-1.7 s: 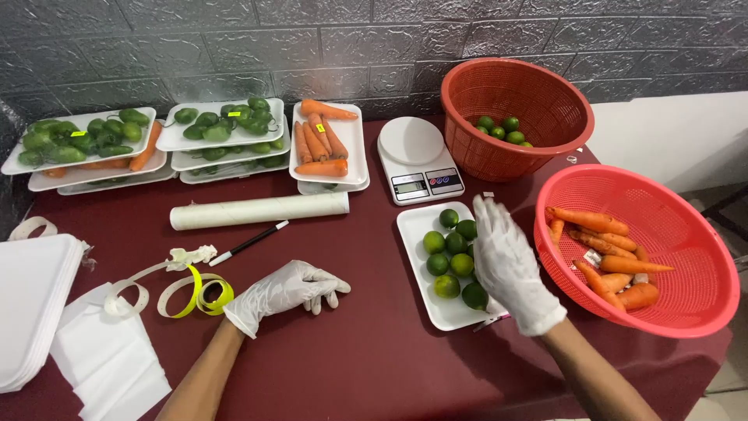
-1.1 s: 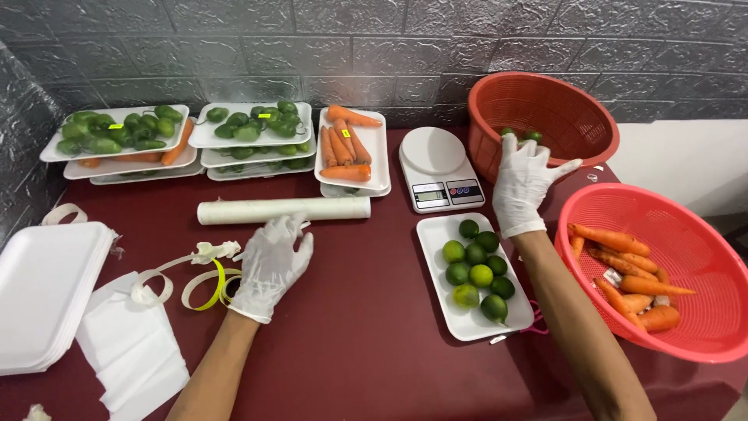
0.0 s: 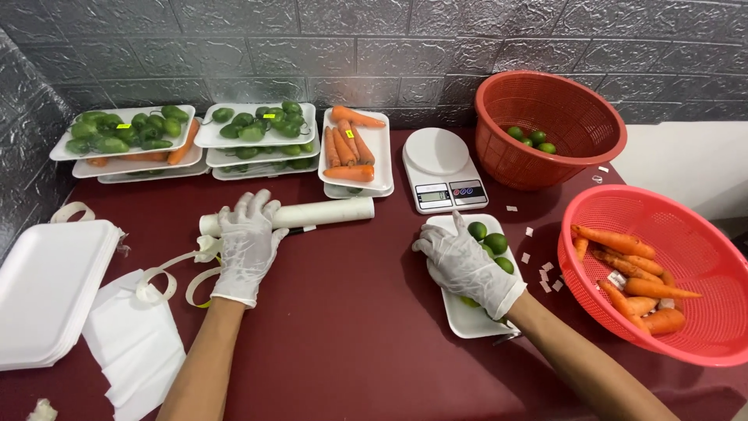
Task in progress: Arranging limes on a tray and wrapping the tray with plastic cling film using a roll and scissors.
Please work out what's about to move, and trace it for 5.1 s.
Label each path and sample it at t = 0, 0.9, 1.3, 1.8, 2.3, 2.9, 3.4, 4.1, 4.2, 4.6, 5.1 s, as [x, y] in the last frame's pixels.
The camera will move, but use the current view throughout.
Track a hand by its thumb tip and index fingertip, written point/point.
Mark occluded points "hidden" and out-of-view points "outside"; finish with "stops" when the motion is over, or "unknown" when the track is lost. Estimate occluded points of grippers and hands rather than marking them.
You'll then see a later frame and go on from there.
roll of plastic cling film: [288, 216] [340, 192] [328, 187] [317, 184] [310, 179] [301, 191] [318, 250] [316, 199] [317, 200] [297, 199] [307, 200]
left hand: [285, 232]/[277, 203] [316, 231]/[299, 207] [324, 240]/[287, 192] [333, 240]/[301, 197] [320, 227]/[295, 191] [317, 227]/[306, 200] [323, 240]/[314, 219] [329, 239]/[298, 193] [332, 239]/[302, 193] [312, 231]/[283, 185] [321, 237]/[298, 190]
right hand: [430, 262]/[423, 248] [362, 195]/[391, 137] [336, 160]/[352, 89] [341, 141]/[350, 130] [351, 125]/[349, 133] [354, 121]/[352, 118] [311, 177]/[312, 163] [340, 140]/[347, 131] [347, 140]/[354, 138] [354, 129]/[351, 138] [337, 145]/[341, 145]

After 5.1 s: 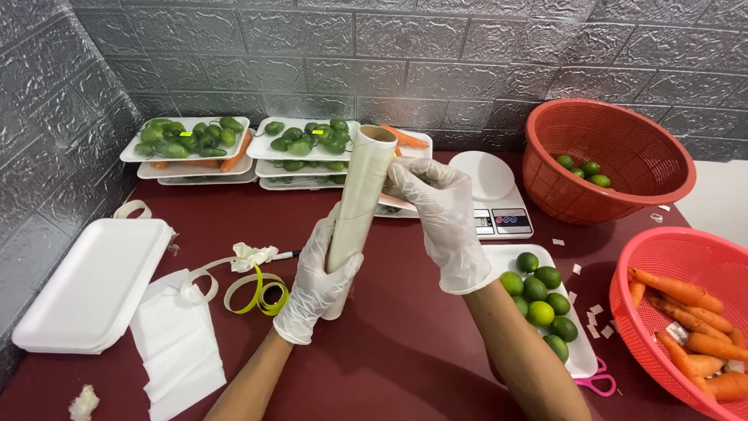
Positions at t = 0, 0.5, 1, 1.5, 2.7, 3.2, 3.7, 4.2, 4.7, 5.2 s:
roll of plastic cling film: [354, 218] [358, 219] [357, 219] [357, 219] [348, 222] [349, 218] [302, 204] [306, 203] [304, 199] [292, 201]
left hand: [362, 255]/[343, 206] [364, 256]/[345, 209] [363, 253]/[347, 209] [363, 256]/[345, 208] [354, 246]/[338, 201] [352, 245]/[336, 201] [316, 228]/[299, 196] [318, 227]/[289, 193] [310, 226]/[291, 194] [276, 214]/[311, 195]
right hand: [389, 166]/[391, 166] [397, 163]/[391, 170] [390, 166]/[393, 163] [398, 157]/[397, 163] [359, 202]/[365, 199] [373, 189]/[380, 190] [363, 197]/[362, 193] [329, 230]/[332, 222] [334, 221]/[339, 216] [337, 247]/[342, 228]

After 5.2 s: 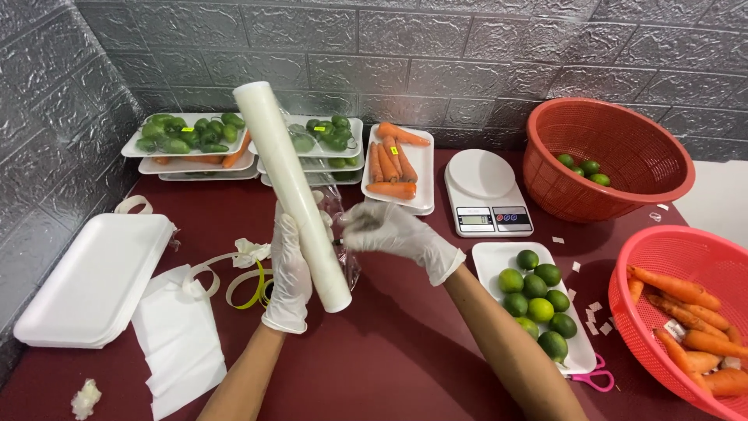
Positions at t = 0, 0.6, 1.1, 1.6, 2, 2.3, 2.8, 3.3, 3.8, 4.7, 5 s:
roll of plastic cling film: [296, 198] [307, 206] [347, 224] [356, 226] [359, 231] [350, 237] [291, 217] [284, 215] [272, 211] [327, 232] [332, 228]
left hand: [280, 210]/[314, 192] [324, 217]/[316, 185] [357, 243]/[358, 207] [361, 249]/[356, 205] [376, 254]/[358, 215] [357, 243]/[370, 229] [280, 205]/[305, 189] [274, 200]/[297, 186] [263, 199]/[282, 185] [326, 225]/[340, 209] [340, 228]/[348, 209]
right hand: [340, 244]/[344, 225] [358, 281]/[355, 263] [404, 153]/[375, 177] [419, 152]/[412, 160] [427, 161]/[417, 160] [429, 156]/[419, 159] [339, 264]/[326, 245] [330, 268]/[325, 255] [342, 265]/[339, 256] [369, 186]/[348, 206] [378, 177]/[368, 190]

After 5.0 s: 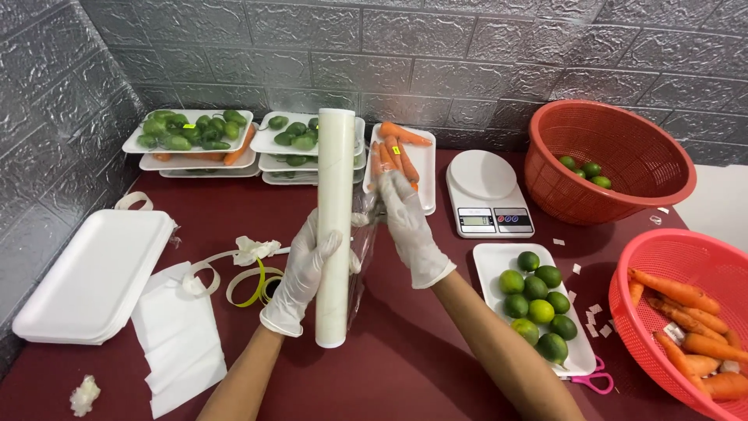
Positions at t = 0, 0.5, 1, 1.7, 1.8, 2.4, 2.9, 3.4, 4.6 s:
roll of plastic cling film: [334, 227] [342, 221] [329, 217] [311, 236] [315, 233] [338, 286] [338, 311] [338, 334] [336, 330]
left hand: [343, 227]/[350, 208] [381, 256]/[347, 212] [358, 236]/[340, 210] [322, 221]/[324, 203] [334, 223]/[327, 210] [350, 263]/[356, 253] [365, 274]/[349, 263] [352, 302]/[332, 297] [349, 294]/[325, 304]
right hand: [380, 176]/[370, 189] [415, 165]/[404, 173] [424, 154]/[413, 159] [433, 151]/[423, 162] [437, 148]/[427, 160] [472, 195]/[465, 206] [462, 232]/[464, 236] [441, 260]/[458, 252] [372, 304]/[403, 236]

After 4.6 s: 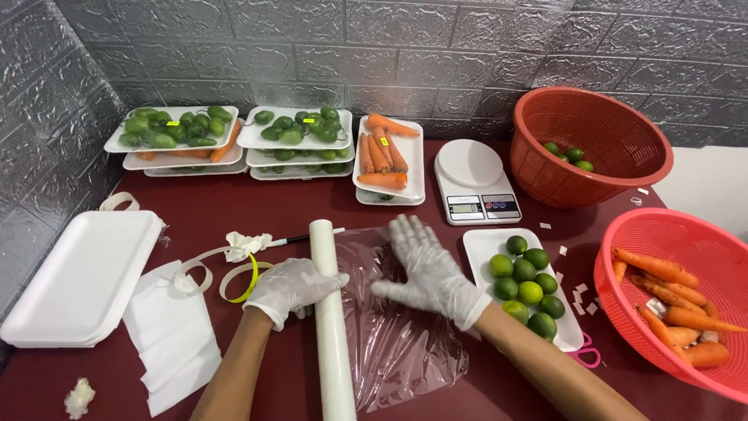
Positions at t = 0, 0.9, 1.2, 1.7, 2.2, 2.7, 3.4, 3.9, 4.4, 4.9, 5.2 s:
left hand: [343, 285]/[319, 296] [349, 250]/[325, 216] [348, 261]/[329, 218] stops
right hand: [366, 294]/[394, 226] [391, 282]/[390, 264] [397, 275]/[399, 272] [399, 276]/[397, 271] [409, 275]/[408, 262] [373, 271]/[372, 262] [372, 270]/[368, 266] [381, 261]/[376, 256] [385, 253]/[380, 250] [382, 277]/[381, 271] [384, 278]/[383, 273]

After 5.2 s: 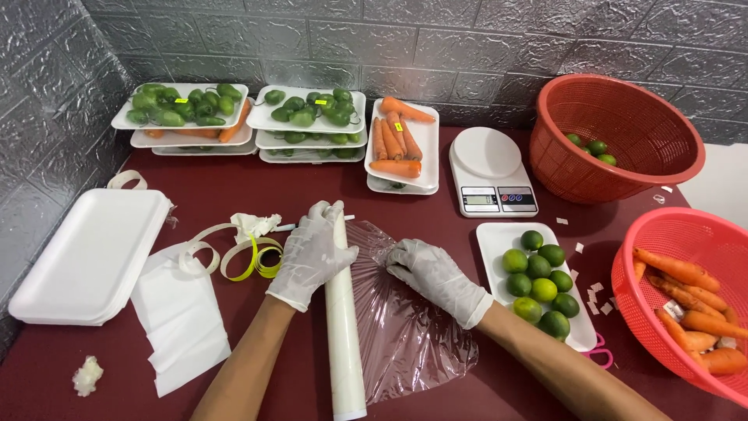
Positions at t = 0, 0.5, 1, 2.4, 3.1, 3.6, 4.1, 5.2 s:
left hand: [357, 251]/[339, 205] [357, 251]/[340, 205] [382, 290]/[373, 281] [371, 296]/[359, 280] [370, 296]/[361, 282] [371, 295]/[366, 284] [342, 246]/[356, 214] [337, 242]/[353, 201]
right hand: [394, 268]/[393, 263] [391, 263]/[395, 260] [394, 261]/[391, 259] [408, 257]/[405, 250] [423, 266]/[420, 257] [424, 266]/[421, 257] [376, 245]/[374, 221] [367, 247]/[361, 220]

